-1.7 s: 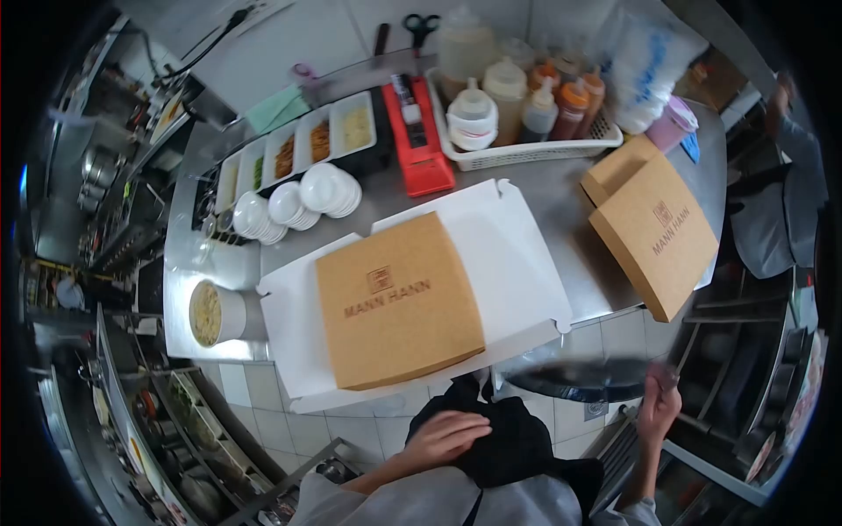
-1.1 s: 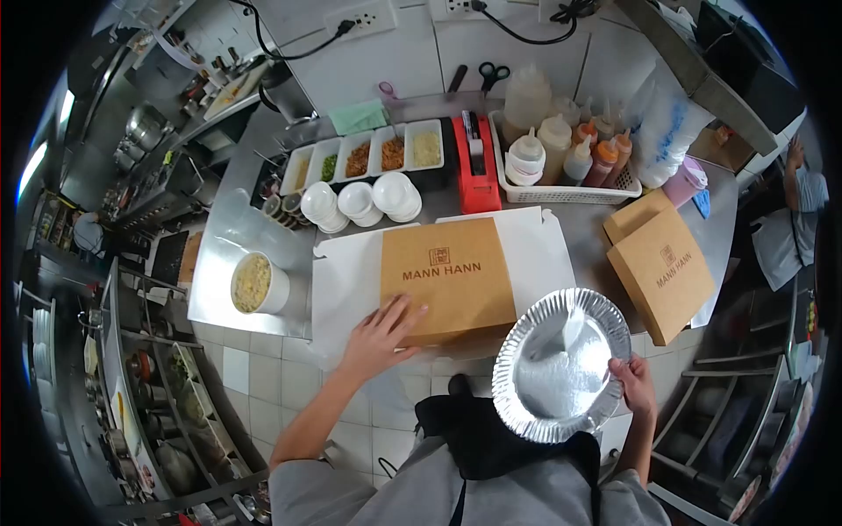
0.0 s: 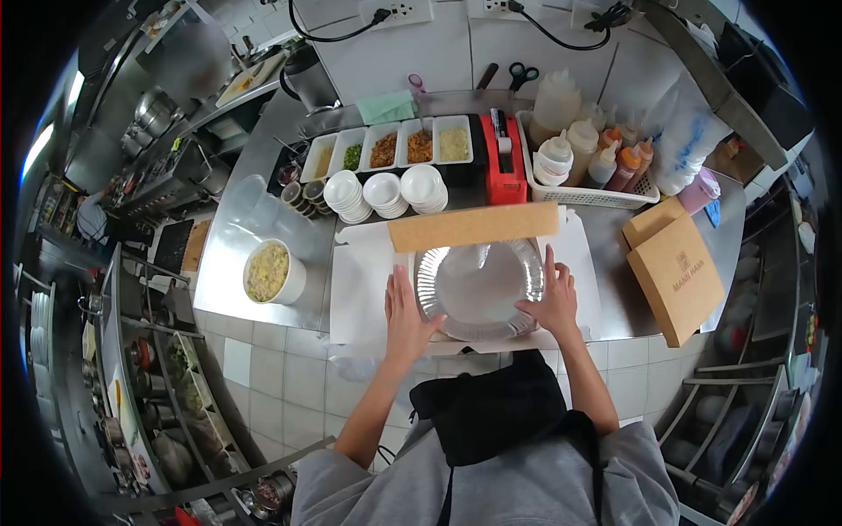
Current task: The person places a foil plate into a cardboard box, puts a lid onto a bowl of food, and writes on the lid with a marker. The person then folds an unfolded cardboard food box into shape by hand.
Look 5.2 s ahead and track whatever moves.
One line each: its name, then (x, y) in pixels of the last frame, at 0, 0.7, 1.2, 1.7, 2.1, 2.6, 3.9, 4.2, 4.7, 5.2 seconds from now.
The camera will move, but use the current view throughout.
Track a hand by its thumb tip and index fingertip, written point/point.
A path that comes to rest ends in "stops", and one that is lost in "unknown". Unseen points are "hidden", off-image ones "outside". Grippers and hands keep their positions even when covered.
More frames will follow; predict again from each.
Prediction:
round foil plate: (479, 284) (483, 281) (455, 280) (227, 197) (226, 155) (268, 146) stops
assembled brown cardboard box: (476, 270) (468, 259) (446, 246) (216, 169) (221, 132) (270, 129) stops
white paper bowl of food: (274, 272) (274, 272) (274, 272) (274, 272) (274, 272) (274, 272) (274, 272) (274, 273) (281, 275) (296, 284)
small metal spoon: hidden hidden hidden hidden hidden hidden hidden hidden (310, 117) (326, 123)
left hand: (447, 315)/(407, 269) (473, 279)/(457, 242) (377, 335)/(330, 313) (166, 241)/(163, 224) (167, 180)/(186, 171) (229, 171)/(235, 162) (230, 293)/(227, 278) (282, 324)/(256, 299) (292, 306)/(253, 289) (300, 307)/(263, 285)
right hand: (521, 306)/(551, 248) (546, 278)/(543, 275) (520, 265)/(510, 262) (188, 161)/(185, 95) (213, 96)/(218, 83) (252, 117)/(265, 96) (347, 43)/(362, 36) (368, 48)/(377, 47) (318, 105)/(320, 105) (339, 116)/(341, 114)

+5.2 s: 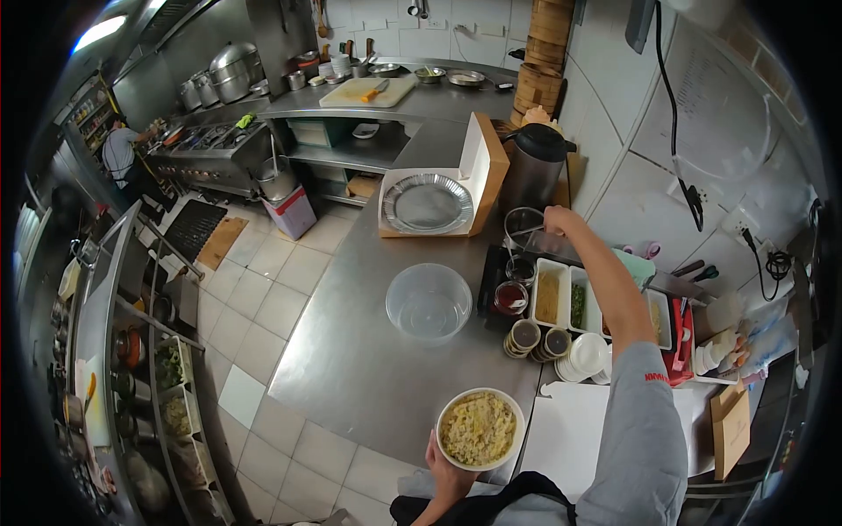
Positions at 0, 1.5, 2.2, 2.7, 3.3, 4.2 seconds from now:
small metal spoon: (529, 230) (531, 233) (533, 216) (564, 232) (542, 216) (642, 298)
left hand: (488, 459)/(443, 428) (489, 455)/(448, 425) (484, 461)/(453, 430) (484, 460)/(461, 433) (488, 456)/(452, 424) (499, 462)/(463, 411)
right hand: (550, 233)/(550, 229) (552, 233)/(545, 225) (545, 211)/(550, 209) (600, 232)/(598, 231) (560, 212)/(558, 205) (542, 406)/(514, 391)

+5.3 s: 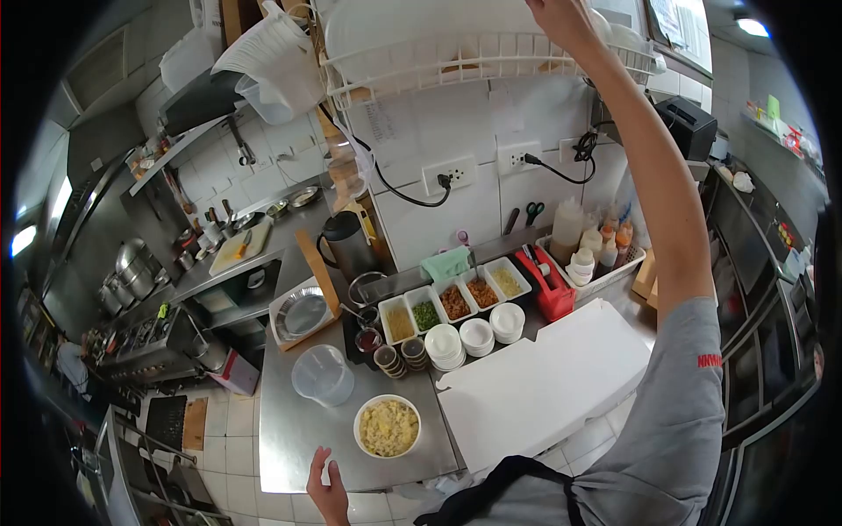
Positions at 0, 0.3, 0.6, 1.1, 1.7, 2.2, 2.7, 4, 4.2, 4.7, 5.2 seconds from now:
clear round plastic lid: hidden hidden hidden (511, 297) (383, 422) (391, 429) stops
left hand: (331, 464)/(319, 449) (334, 474)/(318, 458) (339, 482)/(321, 468) (362, 487)/(351, 476) (363, 414)/(355, 397) (379, 414)/(375, 397) (308, 452)/(306, 435) (569, 296)/(574, 295) (573, 301)/(576, 302) (336, 410)/(329, 405) (351, 424)/(357, 421)
right hand: outside outside outside (498, 267)/(488, 271) (385, 393)/(388, 391) (391, 402)/(385, 389) (480, 369)/(476, 361) (624, 364)/(626, 378) (619, 373)/(620, 387) (435, 426)/(450, 434) (420, 429)/(432, 436)

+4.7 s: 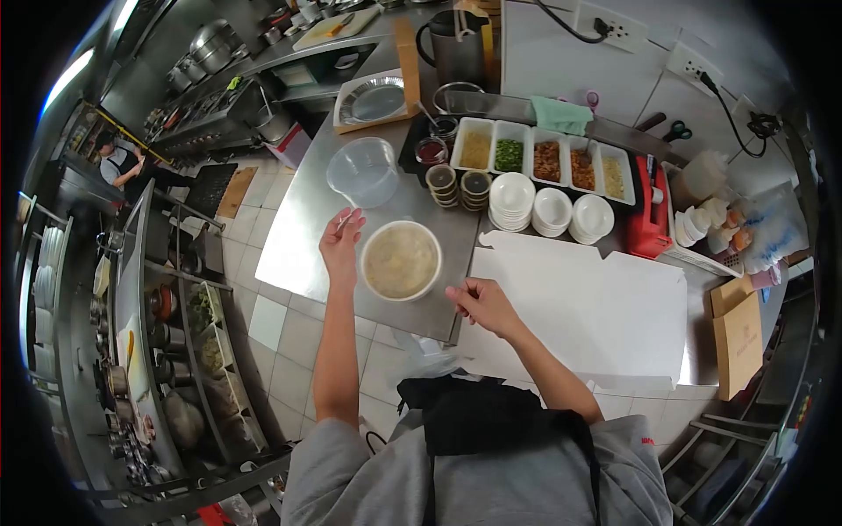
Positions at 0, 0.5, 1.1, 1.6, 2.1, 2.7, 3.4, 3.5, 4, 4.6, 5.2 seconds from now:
black marker pen: hidden hidden hidden hidden (566, 195) (431, 245) (430, 269) (437, 267) (441, 268) (442, 270) (429, 269)
black marker cap: hidden hidden hidden hidden hidden (347, 274) (352, 261) (344, 262) (350, 264) (332, 275) (304, 308)
left hand: (354, 218)/(350, 209) (368, 238)/(376, 236) (363, 247)/(371, 239) (369, 262)/(376, 275) (430, 286)/(417, 250) (360, 274)/(362, 285) (368, 259)/(361, 265) (362, 260)/(357, 265) (373, 274)/(357, 269) (351, 282)/(348, 278) (329, 315)/(316, 308)
right hand: (450, 289)/(460, 305) (434, 280)/(443, 293) (457, 249)/(467, 228) (642, 155)/(658, 164) (589, 168)/(590, 163) (402, 237)/(410, 244) (398, 261)/(411, 268) (403, 258)/(415, 266) (406, 254)/(417, 265) (410, 255)/(421, 266) (385, 260)/(397, 267)

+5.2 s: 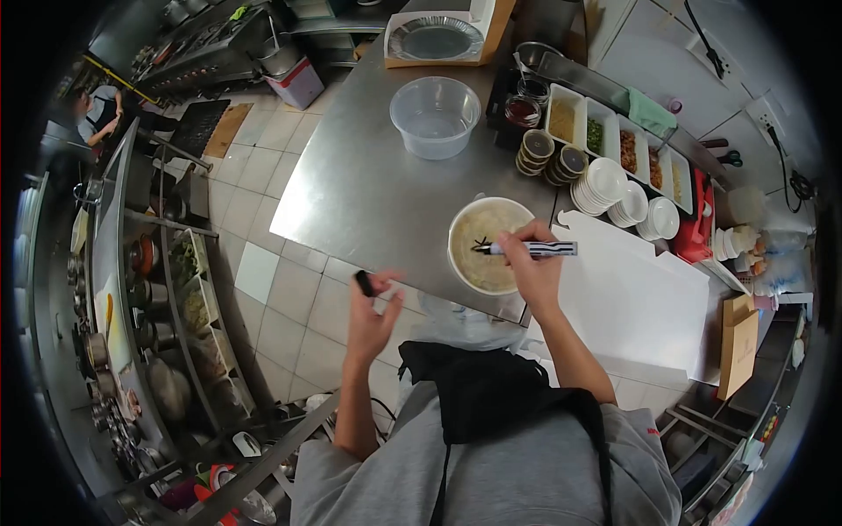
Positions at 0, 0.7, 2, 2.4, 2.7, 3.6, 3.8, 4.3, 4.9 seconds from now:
flat white and brown cardboard box blank: (625, 302) (625, 302) (637, 302) (639, 300) (648, 301) (649, 319) (642, 327) (672, 330) (731, 317)
black marker pen: (529, 249) (560, 299) (703, 185) stops
black marker cap: (364, 283) (538, 317) hidden hidden hidden hidden hidden hidden hidden
left hand: (399, 294)/(382, 284) (540, 320)/(531, 298) (601, 351)/(590, 344) (629, 348)/(640, 330) (599, 319)/(603, 293) (647, 283)/(655, 265) (638, 301)/(646, 277) (682, 311)/(687, 278) (759, 275)/(753, 263)
right hand: (500, 237)/(511, 246) (558, 297)/(562, 310) (643, 369)/(654, 357) (649, 336)/(660, 317) (680, 344)/(686, 326) (674, 301)/(676, 288) (664, 311)/(674, 289) (723, 363)/(728, 360) (712, 363)/(714, 351)

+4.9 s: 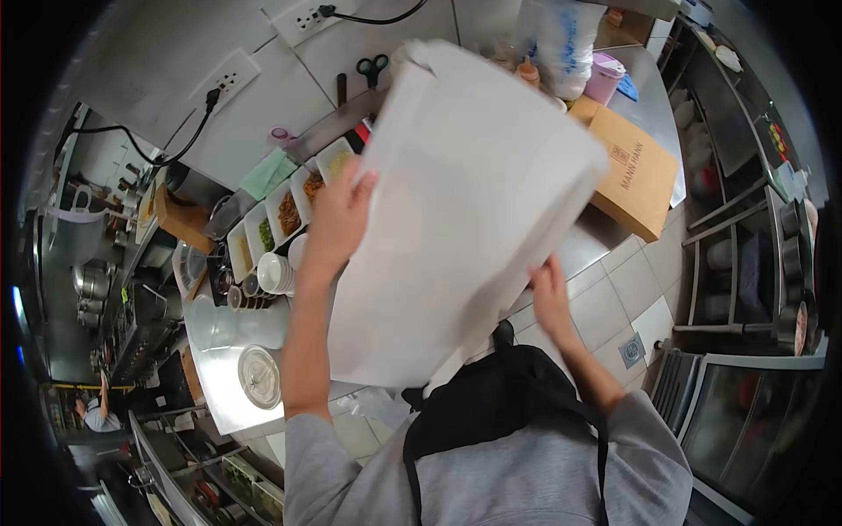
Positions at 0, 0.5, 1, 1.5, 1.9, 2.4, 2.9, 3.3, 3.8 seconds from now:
flat white and brown cardboard box blank: (454, 224) (439, 262) (461, 318) (471, 325) (468, 320) (466, 303) (465, 291) (470, 328) (450, 306)
left hand: (374, 172)/(369, 168) (397, 292)/(390, 275) (387, 307)/(402, 284) (424, 312)/(416, 280) (417, 285)/(400, 267) (366, 358)/(359, 339) (401, 368)/(396, 349) (395, 343)/(403, 327) (388, 356)/(400, 339)
right hand: (532, 266)/(528, 248) (501, 240)/(490, 204) (502, 252)/(480, 248) (476, 279)/(464, 252) (494, 253)/(498, 226) (578, 269)/(573, 255) (556, 317)/(549, 303) (576, 344)/(572, 336) (535, 289)/(523, 280)

